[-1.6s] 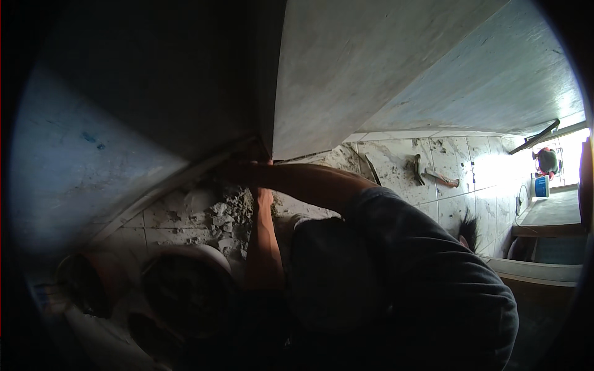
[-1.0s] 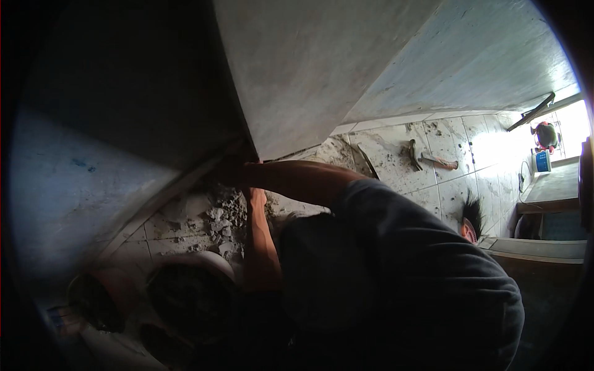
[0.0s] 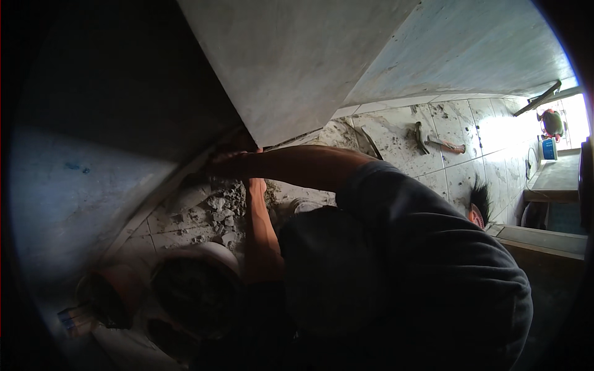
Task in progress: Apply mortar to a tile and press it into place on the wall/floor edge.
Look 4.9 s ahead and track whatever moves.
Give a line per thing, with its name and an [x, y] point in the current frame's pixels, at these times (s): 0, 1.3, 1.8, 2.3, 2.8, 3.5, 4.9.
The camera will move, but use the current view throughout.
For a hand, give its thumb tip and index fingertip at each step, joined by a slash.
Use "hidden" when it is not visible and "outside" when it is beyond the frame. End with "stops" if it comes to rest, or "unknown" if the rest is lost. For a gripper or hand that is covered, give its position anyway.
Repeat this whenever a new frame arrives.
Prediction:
metal trowel with wooden handle: [190, 195] [209, 199] [203, 197] [202, 198] [205, 197] [204, 193] [203, 200]
left hand: [258, 154]/[258, 152] [267, 160]/[258, 154] [263, 163]/[258, 156] [268, 163]/[261, 157] [270, 163]/[258, 156] [274, 160]/[252, 154] [273, 166]/[259, 155]
right hand: [217, 177]/[210, 170] [233, 182]/[225, 173] [223, 180]/[223, 172] [230, 180]/[228, 172] [235, 181]/[223, 174] [232, 179]/[228, 172] [234, 183]/[224, 175]

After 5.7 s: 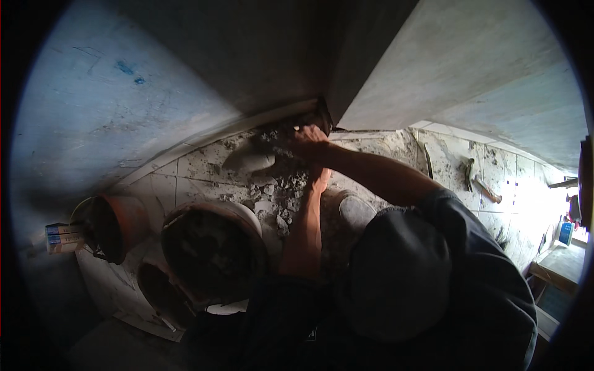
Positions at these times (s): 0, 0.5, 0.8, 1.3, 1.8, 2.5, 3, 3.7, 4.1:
metal trowel with wooden handle: [254, 158] [242, 182] [237, 167] [228, 163] [257, 152] [252, 144] [258, 144] [260, 150] [318, 142]
left hand: [327, 152]/[318, 137] [337, 158]/[321, 138] [342, 161]/[327, 139] [340, 156]/[327, 137] [341, 146]/[329, 129] [340, 140]/[329, 125] [342, 153]/[328, 141] [342, 142]/[332, 135] [310, 159]/[308, 153]
right hand: [288, 155]/[282, 143] [289, 167]/[277, 155] [285, 150]/[273, 138] [282, 149]/[268, 134] [297, 135]/[296, 131] [285, 137]/[276, 122] [300, 177]/[295, 160] [300, 142]/[290, 135] [335, 181]/[337, 181]

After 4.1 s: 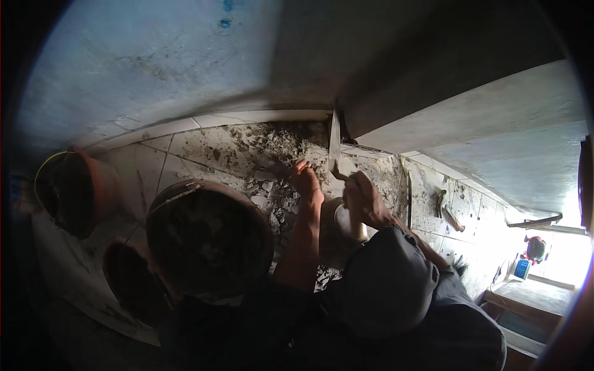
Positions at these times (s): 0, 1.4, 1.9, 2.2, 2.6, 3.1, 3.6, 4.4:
metal trowel with wooden handle: [335, 148] [324, 140] [320, 156] [300, 178] [280, 232] [352, 166] [349, 152] [336, 146]
left hand: [307, 165]/[305, 159] [188, 60]/[194, 49] [126, 46]/[144, 34] [72, 44]/[96, 28] [90, 40]/[111, 29] [83, 43]/[105, 31] [107, 40]/[125, 30] [85, 46]/[105, 34]
right hand: [345, 186]/[344, 187] [317, 147]/[302, 159] [314, 190]/[315, 189] [339, 213]/[340, 203] [322, 227]/[319, 215] [348, 207]/[353, 205] [337, 192]/[349, 190] [315, 193]/[322, 188]

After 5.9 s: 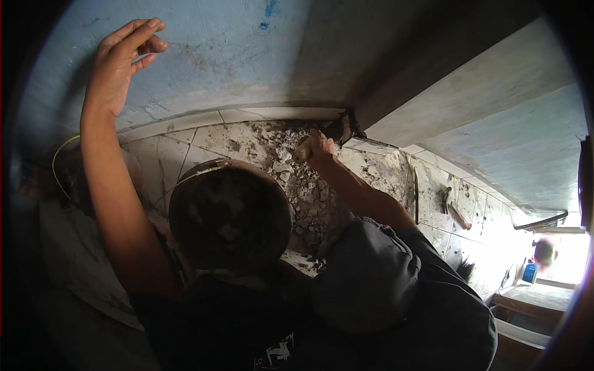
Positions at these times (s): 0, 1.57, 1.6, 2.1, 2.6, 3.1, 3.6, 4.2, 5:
metal trowel with wooden handle: [334, 132] [347, 188] [352, 189] [387, 190] [386, 185] [386, 187] [374, 136] [285, 99] [287, 116]
left hand: [154, 22]/[163, 28] [328, 81]/[325, 79] [332, 88]/[330, 87] [347, 135]/[343, 141] [347, 136]/[342, 141] [347, 135]/[344, 141] [350, 133]/[347, 133] [367, 131]/[358, 123] [369, 131]/[360, 122]
right hand: [313, 129]/[309, 136] [362, 214]/[363, 208] [367, 216]/[368, 210] [387, 219]/[389, 215] [384, 217]/[388, 212] [384, 218]/[388, 213] [370, 157]/[368, 141] [311, 120]/[312, 114] [314, 122]/[316, 118]

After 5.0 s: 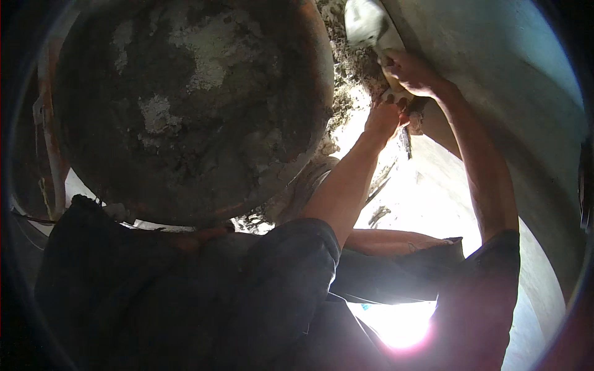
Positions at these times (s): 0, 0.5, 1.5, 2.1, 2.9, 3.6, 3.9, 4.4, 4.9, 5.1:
metal trowel with wooden handle: [365, 24] [359, 27] [352, 22] [355, 23] [366, 16] [365, 28] [356, 25] [370, 18] [366, 26] [364, 13]
right hand: [384, 62]/[386, 59] [380, 63]/[379, 54] [380, 58]/[382, 55] [383, 62]/[383, 55] [379, 58]/[378, 44] [381, 58]/[382, 45] [379, 58]/[378, 45] [385, 64]/[383, 52] [381, 64]/[381, 53] [391, 56]/[394, 46]

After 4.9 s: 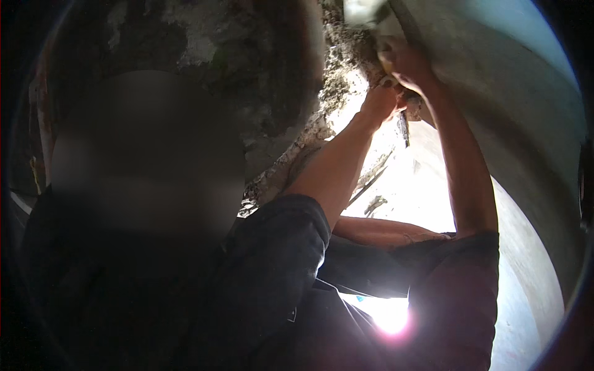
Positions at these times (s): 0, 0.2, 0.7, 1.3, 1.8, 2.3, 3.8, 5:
metal trowel with wooden handle: [365, 12] outside [505, 103] [361, 154] [426, 98] [369, 8] [368, 13] [498, 145]
left hand: [401, 106]/[401, 90] [399, 106]/[394, 86] [377, 110]/[372, 89] [347, 92]/[358, 76] [342, 88]/[353, 72] [358, 101]/[361, 77] [358, 102]/[362, 76] [392, 96]/[373, 88]
right hand: [379, 50]/[379, 38] [389, 40]/[392, 30] [455, 139]/[466, 119] [340, 197]/[345, 192] [386, 165]/[404, 153] [371, 41]/[380, 27] [372, 51]/[383, 37] [432, 174]/[442, 166]

